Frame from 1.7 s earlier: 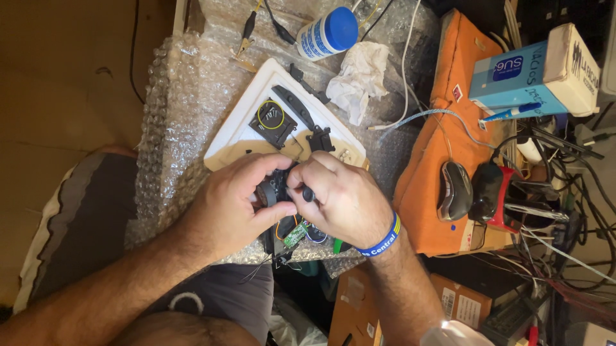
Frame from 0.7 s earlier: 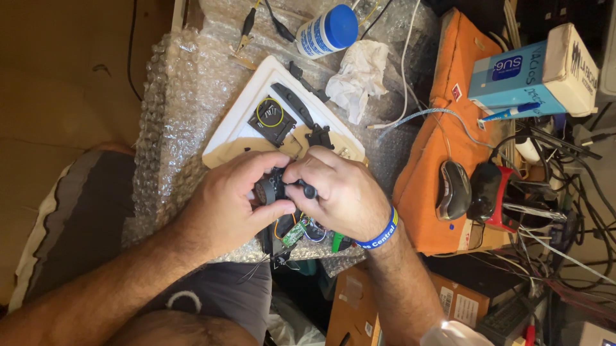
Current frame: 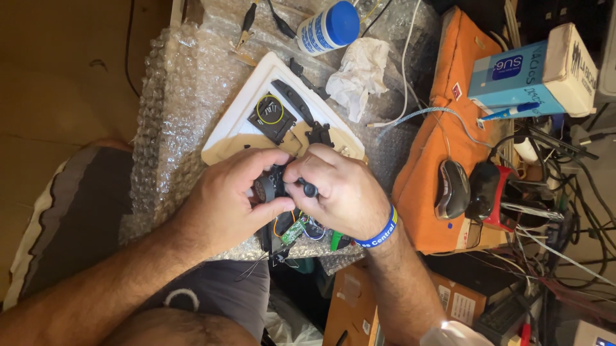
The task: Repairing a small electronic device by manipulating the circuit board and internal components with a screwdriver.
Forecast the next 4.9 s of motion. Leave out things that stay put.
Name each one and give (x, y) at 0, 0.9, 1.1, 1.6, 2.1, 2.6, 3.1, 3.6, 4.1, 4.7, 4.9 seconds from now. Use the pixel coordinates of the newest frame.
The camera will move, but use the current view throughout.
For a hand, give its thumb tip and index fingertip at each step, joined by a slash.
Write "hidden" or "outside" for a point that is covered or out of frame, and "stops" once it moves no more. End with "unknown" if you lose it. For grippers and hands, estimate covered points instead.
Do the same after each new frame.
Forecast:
green and black screwdriver: (307, 188) (352, 216) (392, 245) (344, 229) (338, 229) (342, 225) (348, 224) (351, 212) (356, 206) (407, 253) (329, 243)
right hand: (292, 183)/(290, 184) (337, 210)/(328, 193) (430, 257)/(407, 233) (364, 258)/(360, 232) (356, 260)/(353, 234) (362, 257)/(358, 230) (371, 249)/(363, 226) (381, 231)/(370, 213) (392, 213)/(370, 207) (386, 240)/(375, 229) (319, 220)/(305, 202)

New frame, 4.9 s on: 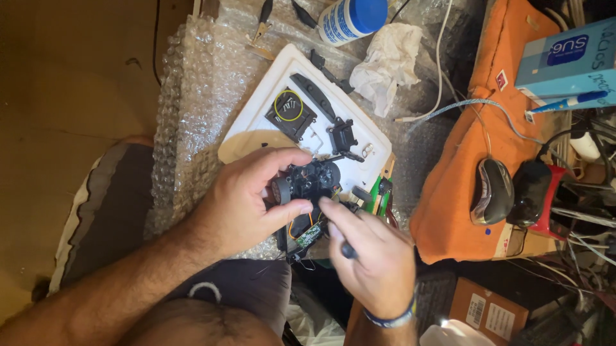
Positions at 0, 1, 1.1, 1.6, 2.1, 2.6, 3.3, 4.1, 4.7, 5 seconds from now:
green and black screwdriver: (347, 248) (329, 236) (327, 236) (325, 240) (314, 238) (319, 242) (325, 238) (324, 238) (333, 232) (337, 230)
left hand: (311, 205)/(306, 158) (307, 206)/(304, 159) (306, 206)/(304, 159) (305, 208)/(304, 160) (298, 202)/(304, 158) (301, 202)/(304, 158) (306, 200)/(303, 157) (304, 202)/(302, 157) stops
right hand: (338, 223)/(323, 203) (316, 218)/(305, 191) (318, 217)/(307, 190) (320, 222)/(310, 187) (316, 221)/(309, 184) (305, 226)/(304, 190) (311, 216)/(305, 192) (315, 217)/(305, 189) (315, 211)/(301, 194) (318, 213)/(302, 196)

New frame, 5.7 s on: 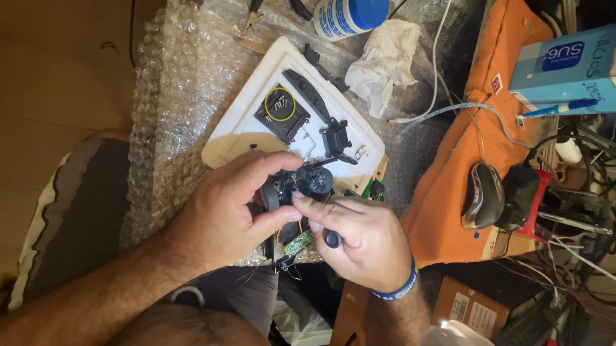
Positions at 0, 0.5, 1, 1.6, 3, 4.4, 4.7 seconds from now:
black toy car chassis with circuit board: (292, 202) (292, 204) (291, 204) (294, 204) (306, 208) (292, 206) (290, 206)
green and black screwdriver: (331, 237) (329, 240) (327, 242) (326, 245) (333, 258) (332, 209) (326, 205)
left hand: (299, 210)/(297, 162) (296, 212)/(298, 162) (294, 212)/(296, 160) (281, 210)/(300, 164) (293, 196)/(306, 161) (281, 204)/(304, 156) (275, 205)/(302, 154)
right hand: (317, 221)/(294, 198) (319, 229)/(295, 196) (320, 232)/(295, 195) (319, 235)/(290, 200) (317, 245)/(308, 205) (303, 196)/(311, 182) (304, 193)/(303, 178)

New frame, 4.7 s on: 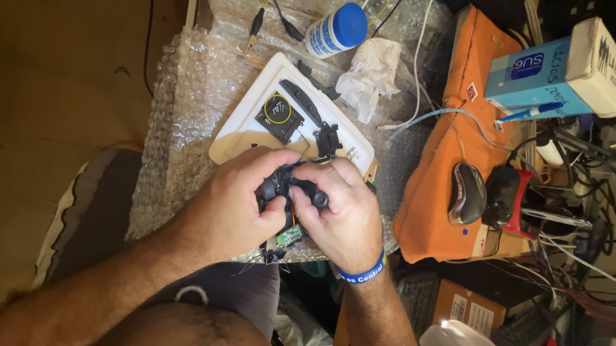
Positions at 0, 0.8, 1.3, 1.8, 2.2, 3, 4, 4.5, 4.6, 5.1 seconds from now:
black toy car chassis with circuit board: (286, 200) (281, 200) (277, 199) stops
green and black screwdriver: (318, 198) (310, 200) (302, 201) (312, 192) (308, 198) (354, 235) (307, 214) (313, 220) (310, 219) (302, 233)
right hand: (298, 188)/(297, 174) (301, 196)/(294, 183) (295, 192)/(296, 178) (294, 184)/(301, 177) (290, 188)/(290, 177) (328, 214)/(330, 212) (287, 195)/(285, 194) (289, 198)/(293, 198) (292, 195)/(289, 184) (285, 205)/(286, 188)

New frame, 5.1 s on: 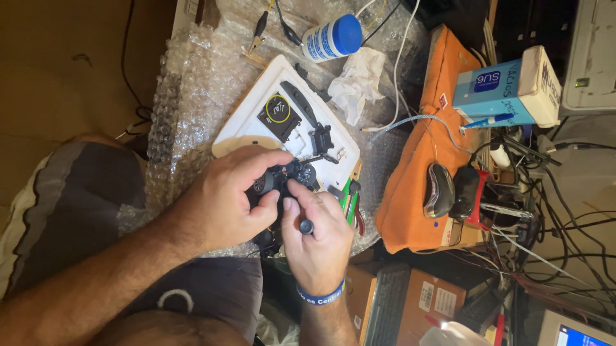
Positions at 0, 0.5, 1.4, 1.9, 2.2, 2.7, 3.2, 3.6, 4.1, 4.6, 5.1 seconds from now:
black toy car chassis with circuit board: (280, 194) (279, 196) (288, 198) (293, 199) (294, 202) (294, 201) (293, 199) stops
green and black screwdriver: (305, 226) (304, 210) (320, 196) (316, 198) (320, 208) (329, 235) (363, 250) (339, 226) (338, 220) (341, 216) (339, 213)
right hand: (288, 200)/(290, 184) (288, 194)/(288, 190) (315, 184)/(316, 165) (319, 190)/(322, 168) (324, 196)/(333, 174) (333, 216)/(334, 206) (418, 256)/(374, 240) (369, 235)/(361, 219) (371, 228)/(358, 212) (378, 222)/(359, 209) (377, 211)/(356, 205)

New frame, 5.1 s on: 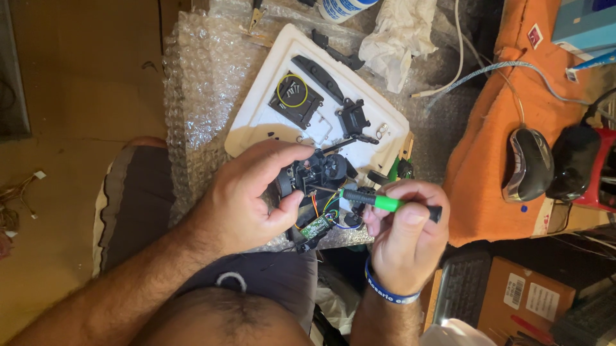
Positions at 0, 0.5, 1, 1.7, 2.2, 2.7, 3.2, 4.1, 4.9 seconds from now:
green and black screwdriver: (382, 202) (338, 223) (312, 208) (377, 168) (417, 144) stops
red-handled pliers: (417, 208) (417, 208) (417, 208) (417, 208) (418, 206) (411, 204) (408, 197) (409, 198) (349, 202)
right hand: (416, 207)/(394, 196) (324, 197)/(322, 187) (314, 196)/(310, 186) (439, 178)/(445, 180) (429, 240)/(424, 221) (416, 221)/(420, 208) (411, 201)/(412, 198) (411, 204)/(418, 196) (353, 212)/(357, 197)

